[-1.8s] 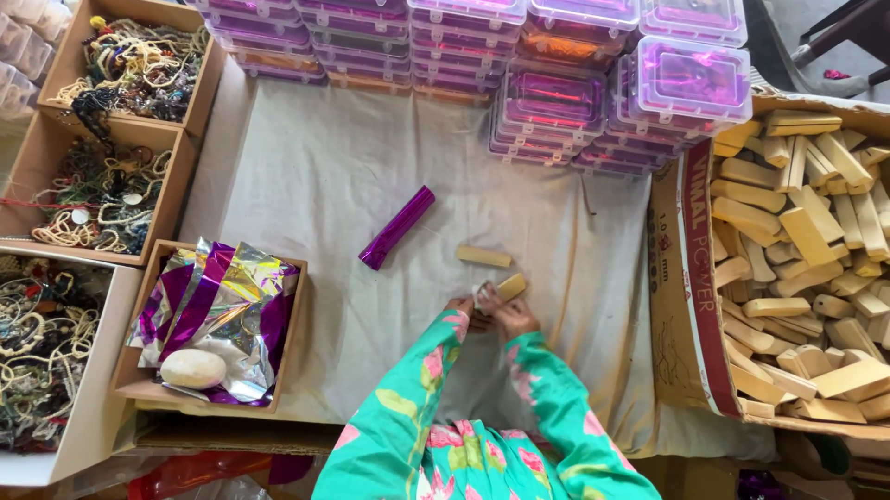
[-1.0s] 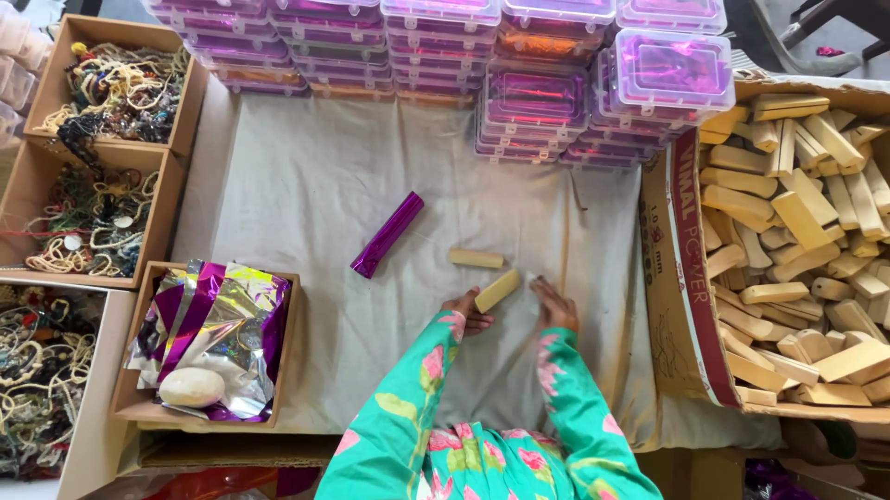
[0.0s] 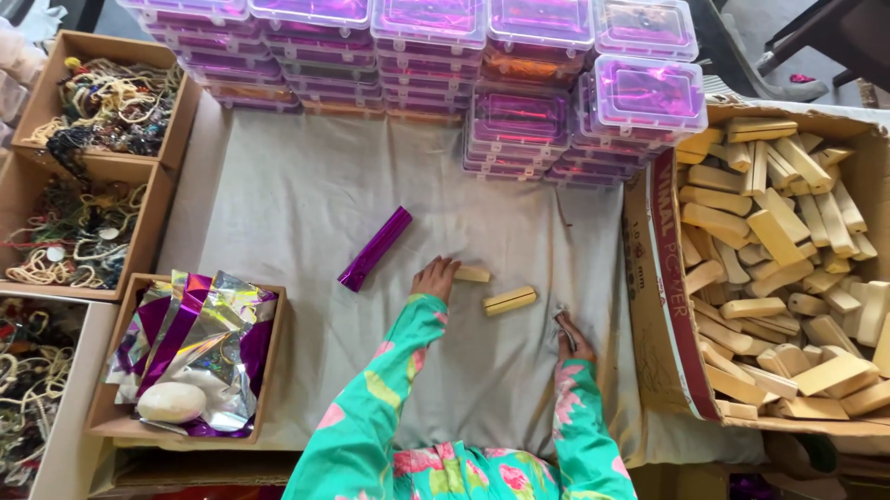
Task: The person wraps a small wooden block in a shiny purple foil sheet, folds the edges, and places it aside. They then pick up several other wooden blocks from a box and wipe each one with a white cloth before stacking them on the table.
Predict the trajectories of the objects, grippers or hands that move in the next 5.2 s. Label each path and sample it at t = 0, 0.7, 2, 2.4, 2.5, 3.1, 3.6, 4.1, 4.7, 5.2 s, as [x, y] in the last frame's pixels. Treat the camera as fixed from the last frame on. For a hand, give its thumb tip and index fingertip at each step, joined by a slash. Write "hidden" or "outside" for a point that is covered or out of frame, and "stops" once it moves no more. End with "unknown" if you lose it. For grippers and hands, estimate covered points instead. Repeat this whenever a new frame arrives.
pale wooden block: [466, 274] [472, 299] stops
small white cloth: [562, 319] [519, 313] [483, 304] [485, 296] [470, 309] [462, 318] [468, 312] [480, 294] [468, 310] [481, 295]
left hand: [447, 280]/[457, 261] [463, 307]/[463, 302] [458, 312]/[465, 308] stops
right hand: [562, 330]/[560, 316] [524, 325]/[526, 308] [493, 325]/[476, 307] [493, 313]/[476, 296] [489, 328]/[470, 310] [486, 340]/[464, 320] [489, 337]/[469, 316] [491, 324]/[472, 301] [486, 333]/[466, 313] [489, 318]/[472, 297]

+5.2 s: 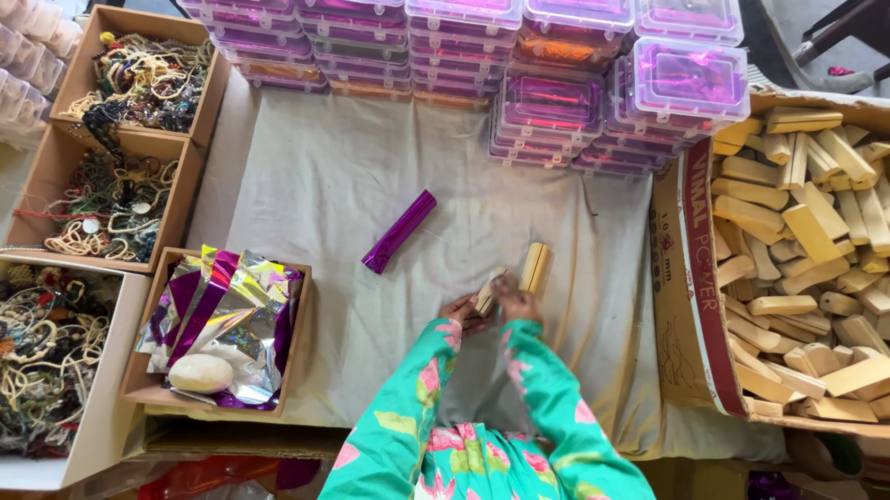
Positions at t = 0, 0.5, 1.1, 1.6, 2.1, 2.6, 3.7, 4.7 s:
left hand: [474, 297]/[479, 293] [482, 308]/[480, 295] stops

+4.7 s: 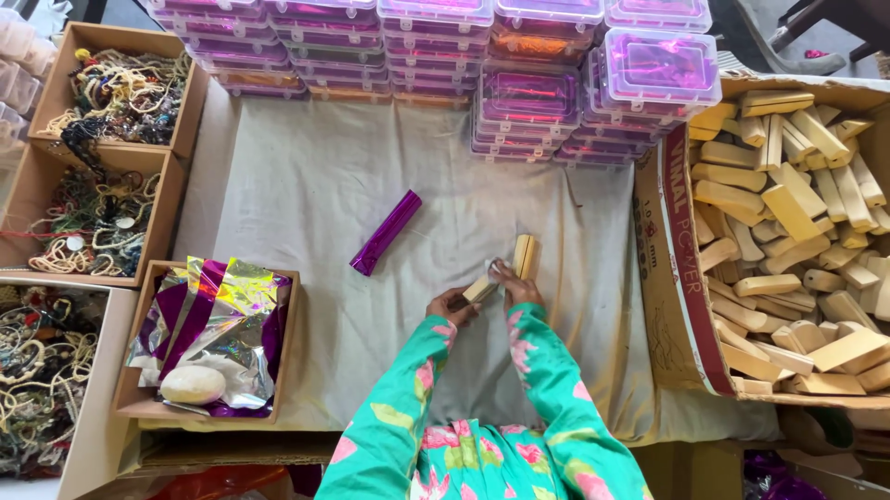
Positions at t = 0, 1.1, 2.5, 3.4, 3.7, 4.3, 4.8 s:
small white cloth: [496, 268] [491, 282] [479, 280] [488, 288] [479, 289] [468, 287] [469, 287]
left hand: [478, 306]/[472, 288] [481, 306]/[476, 287] [462, 288]/[468, 286] [465, 291]/[469, 283] [466, 291]/[469, 282] [459, 286]/[466, 286] [460, 285]/[466, 285]
right hand: [507, 292]/[489, 273] [503, 302]/[485, 287] [504, 301]/[481, 280] [508, 308]/[487, 291] [505, 303]/[488, 281] [492, 307]/[475, 291] [493, 306]/[476, 292]

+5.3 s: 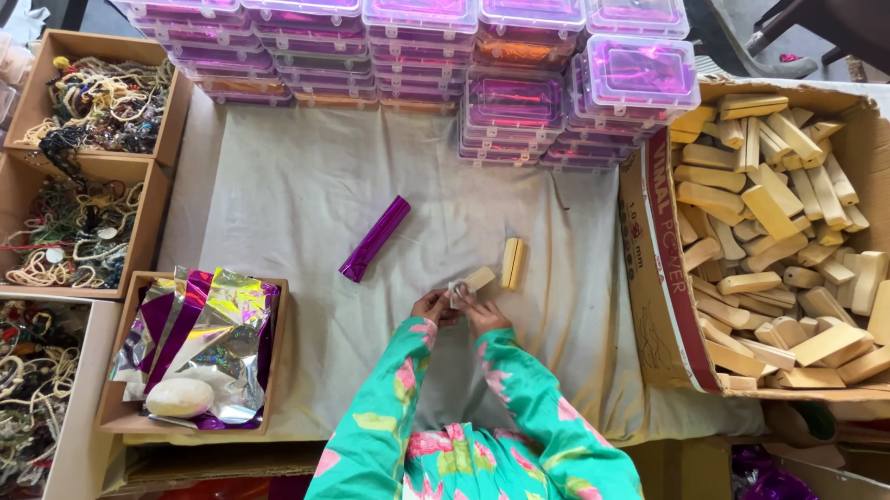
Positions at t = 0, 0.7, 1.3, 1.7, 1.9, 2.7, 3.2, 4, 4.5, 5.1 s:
pale wooden block: [512, 262] [512, 262] [511, 262] [512, 274] [498, 285] [479, 300] [477, 293] [451, 287] [463, 281] [472, 280]
pale wooden block: [473, 283] [469, 282] [472, 286] [472, 285] [474, 284] [463, 292] [465, 290] [448, 278] [459, 274] [470, 272]
small white cloth: [458, 292] [473, 277] [559, 276] stops
left hand: [446, 291]/[453, 291] [447, 289]/[453, 290] [452, 292]/[456, 295] [454, 293]/[458, 295] [454, 292]/[462, 297] [473, 307]/[465, 302] [475, 308]/[460, 296] [437, 301]/[431, 279] [449, 299]/[445, 278] [448, 298]/[443, 263]
right hand: [480, 313]/[459, 296] [491, 296]/[469, 279] [505, 277]/[515, 255] [512, 284]/[529, 260] [506, 299]/[517, 281] [485, 304]/[487, 289] [488, 305]/[485, 289] [484, 311]/[478, 302] [486, 311]/[479, 302] [494, 288]/[497, 254]

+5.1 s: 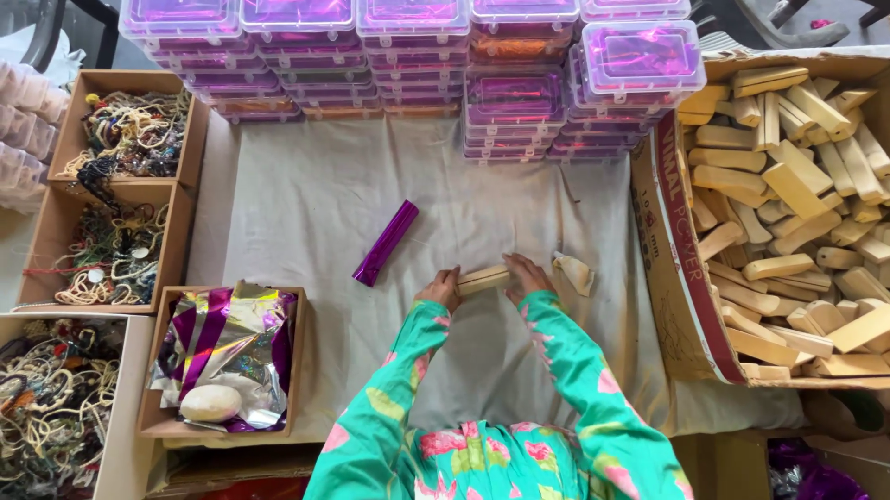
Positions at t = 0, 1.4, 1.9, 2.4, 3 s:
small white cloth: [573, 272] [573, 272] [573, 272] [605, 274] [584, 273]
left hand: [462, 302]/[456, 268] [461, 292]/[463, 262] [461, 299]/[458, 268] [463, 306]/[439, 256] [464, 300]/[459, 254]
right hand: [507, 290]/[507, 256] [505, 294]/[493, 263] [503, 296]/[494, 269] [534, 284]/[570, 252] [502, 296]/[494, 270]

